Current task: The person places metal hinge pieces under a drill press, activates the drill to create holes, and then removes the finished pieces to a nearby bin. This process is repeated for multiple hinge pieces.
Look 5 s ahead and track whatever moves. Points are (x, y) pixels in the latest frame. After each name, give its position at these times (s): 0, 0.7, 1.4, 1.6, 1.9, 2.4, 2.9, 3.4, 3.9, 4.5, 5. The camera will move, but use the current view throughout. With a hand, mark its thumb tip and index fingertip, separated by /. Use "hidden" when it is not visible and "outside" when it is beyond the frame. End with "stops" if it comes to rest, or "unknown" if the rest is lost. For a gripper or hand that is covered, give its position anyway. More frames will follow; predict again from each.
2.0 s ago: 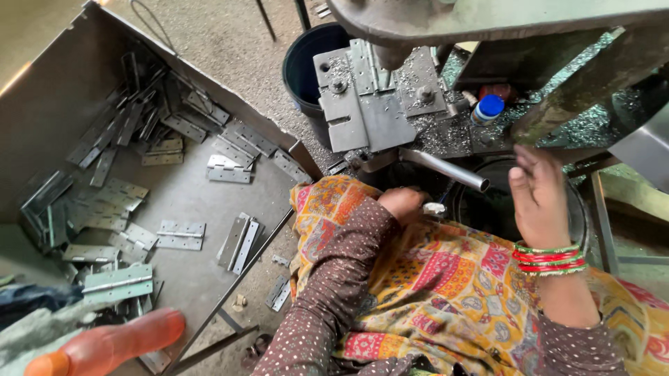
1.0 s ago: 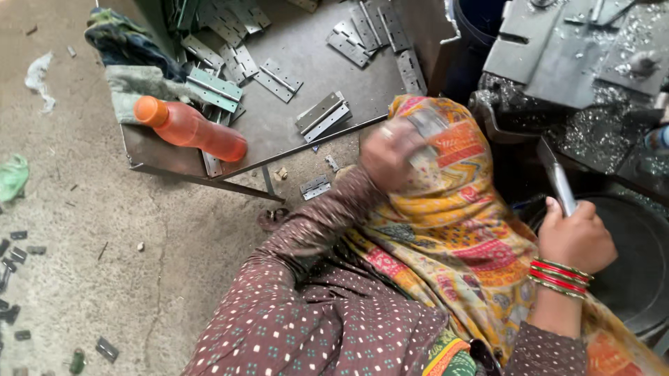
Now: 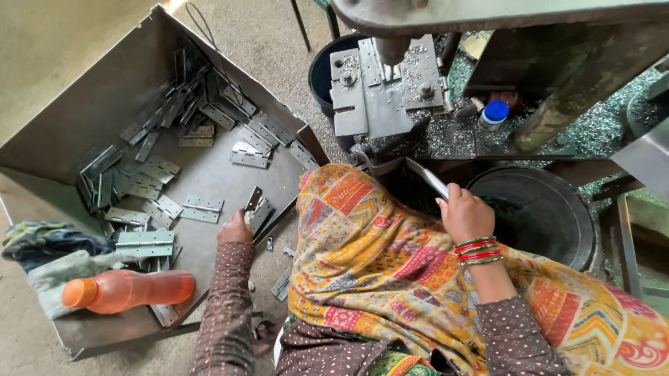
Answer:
metal drill press lever handle: (433, 181) (433, 179) (433, 178) (432, 178) (435, 178) (438, 180) (432, 192) (432, 193) (433, 194) (435, 187) (430, 195)
steel hinge: (256, 208) (355, 113) (362, 114) (362, 116) (390, 116) (387, 109) (387, 101) (385, 91) (384, 80) (383, 68) (382, 64)
left hand: (245, 215)/(242, 207) (347, 141)/(355, 121) (357, 146)/(367, 124) (365, 138)/(346, 116) (404, 142)/(386, 125) (397, 128)/(381, 125) (393, 126)/(382, 115) (385, 124)/(380, 120) (384, 112)/(383, 107) (384, 101)/(379, 100) (381, 97)/(376, 98)
right hand: (438, 199)/(453, 198) (439, 195)/(453, 192) (437, 194)/(451, 193) (437, 193)/(451, 192) (439, 195)/(454, 195) (437, 198)/(457, 201) (429, 204)/(446, 202) (429, 205)/(444, 203) (429, 208)/(444, 206) (433, 202)/(452, 200) (427, 205)/(444, 206)

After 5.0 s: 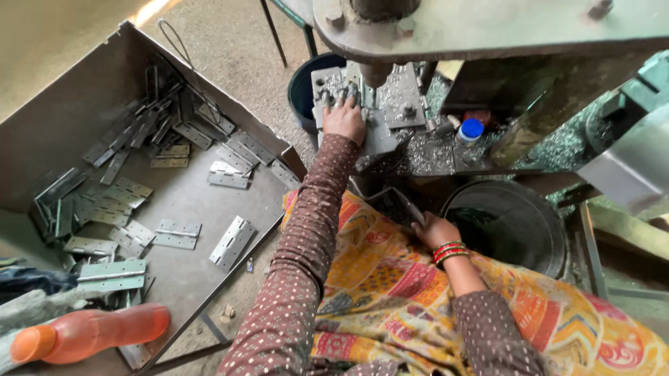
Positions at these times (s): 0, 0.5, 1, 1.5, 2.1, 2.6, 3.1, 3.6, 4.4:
metal drill press lever handle: (412, 210) (400, 207) (395, 192) (399, 192) (417, 200) (415, 198) (415, 199) (416, 204) (414, 205)
steel hinge: (362, 85) (353, 96) (371, 146) (361, 138) (370, 131) (369, 125) (369, 119) (365, 109) (363, 87)
left hand: (361, 116)/(356, 116) (355, 115)/(347, 106) (350, 173)/(347, 161) (342, 159)/(349, 132) (382, 154)/(364, 141) (377, 147)/(363, 133) (372, 142)/(364, 134) (365, 139)/(362, 132) (360, 122)/(359, 124)
right hand: (410, 220)/(426, 220) (397, 221)/(410, 218) (408, 189)/(415, 189) (414, 191)/(418, 192) (425, 195)/(430, 194) (418, 207)/(429, 203) (415, 216)/(434, 214) stops

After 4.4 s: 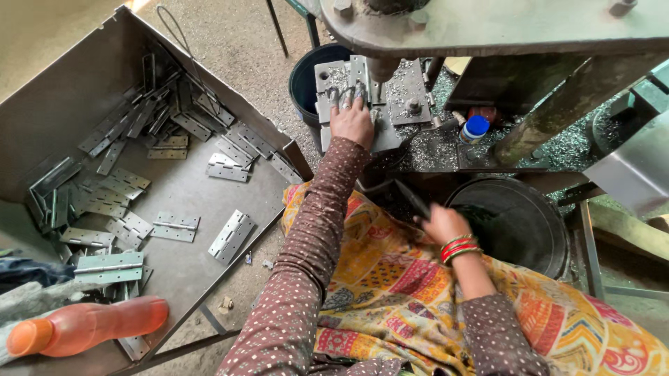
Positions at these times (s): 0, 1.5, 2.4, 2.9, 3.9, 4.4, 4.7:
metal drill press lever handle: (415, 202) (435, 184) (423, 188) (420, 193) (416, 193) (413, 208) (414, 197)
steel hinge: (231, 236) (231, 236) (241, 232) (246, 224) (371, 118) stops
left hand: (363, 116)/(362, 118) (215, 243)/(196, 237) (227, 240)/(220, 230) (232, 225)/(228, 216) (376, 145)/(362, 134) (368, 151)/(364, 138) (370, 145)/(365, 137)
right hand: (417, 217)/(432, 214) (455, 194)/(458, 195) (436, 197)/(443, 194) (428, 200)/(435, 198) (414, 202)/(426, 197) (413, 217)/(427, 219) (415, 213)/(432, 212)

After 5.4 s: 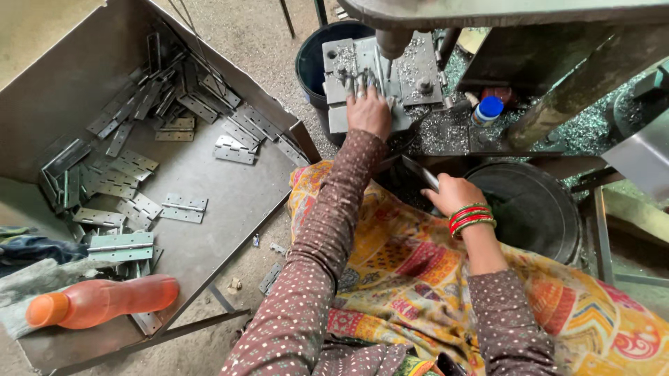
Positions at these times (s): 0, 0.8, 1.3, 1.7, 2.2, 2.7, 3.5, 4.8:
metal drill press lever handle: (425, 175) (423, 191) (425, 178) (422, 178) (419, 175) (421, 175) (426, 180) (423, 185)
steel hinge: (378, 69) (372, 60) (389, 118) (374, 102) (358, 98) (379, 98) (380, 98) (377, 69)
left hand: (379, 106)/(378, 102) (370, 94)/(368, 94) (385, 150)/(383, 138) (379, 110)/(375, 113) (372, 116)/(342, 101) (393, 122)/(371, 112) (379, 125)/(375, 119) (381, 106)/(376, 99)
right hand: (425, 194)/(443, 192) (417, 199)/(432, 199) (435, 173)/(446, 170) (431, 173)/(442, 169) (427, 177)/(438, 172) (426, 182)/(439, 177) (422, 195)/(443, 195) (420, 199)/(441, 198)

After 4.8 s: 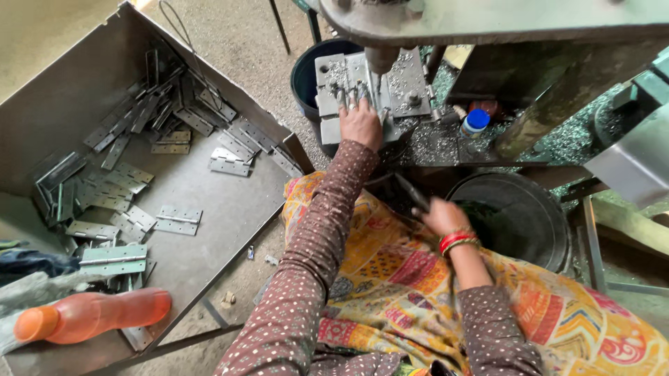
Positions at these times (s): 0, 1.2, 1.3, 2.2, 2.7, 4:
metal drill press lever handle: (415, 195) (414, 200) (414, 199) (416, 201) (439, 186) (430, 189)
steel hinge: (368, 84) (367, 82) (368, 83) (364, 73) (362, 67) (362, 67)
steel hinge: (230, 163) (230, 163) (230, 163) (230, 163) (230, 163) (278, 176)
left hand: (373, 119)/(368, 113) (367, 126)/(365, 123) (367, 123)/(365, 121) (365, 109)/(363, 110) (281, 157)/(271, 150) (274, 176)/(260, 160)
right hand: (413, 209)/(433, 208) (410, 213)/(424, 209) (410, 213)/(424, 210) (409, 209)/(425, 210) (445, 181)/(454, 183) (444, 191)/(447, 191)

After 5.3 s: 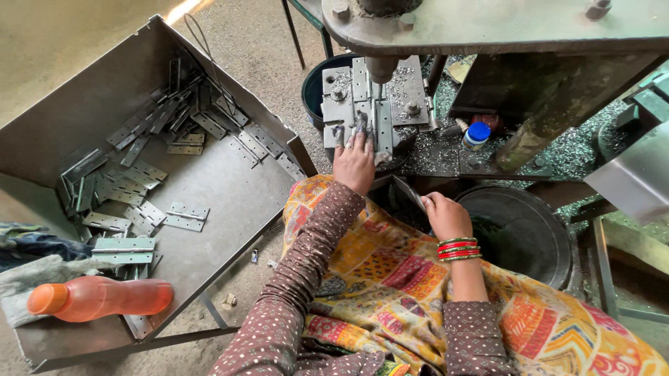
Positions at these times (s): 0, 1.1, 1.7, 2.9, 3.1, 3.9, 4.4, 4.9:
metal drill press lever handle: (413, 195) (419, 196) (417, 207) (416, 211) (416, 206) (416, 200) (411, 194) (416, 198)
steel hinge: (374, 125) (374, 105) (373, 107) (372, 94) (372, 93) (372, 87) (370, 89) (384, 134)
left hand: (368, 152)/(370, 136) (376, 134)/(371, 134) (374, 134)/(370, 134) (370, 128)/(369, 126) (368, 131)/(369, 128) (374, 111)/(365, 114) (368, 116)/(366, 121) (374, 148)/(374, 143)
right hand: (423, 197)/(428, 200) (418, 215)/(436, 215) (413, 218)/(431, 218) (412, 222)/(429, 223) (414, 219)/(429, 217) (412, 214)/(429, 215) (417, 203)/(432, 208) (424, 190)/(433, 195)

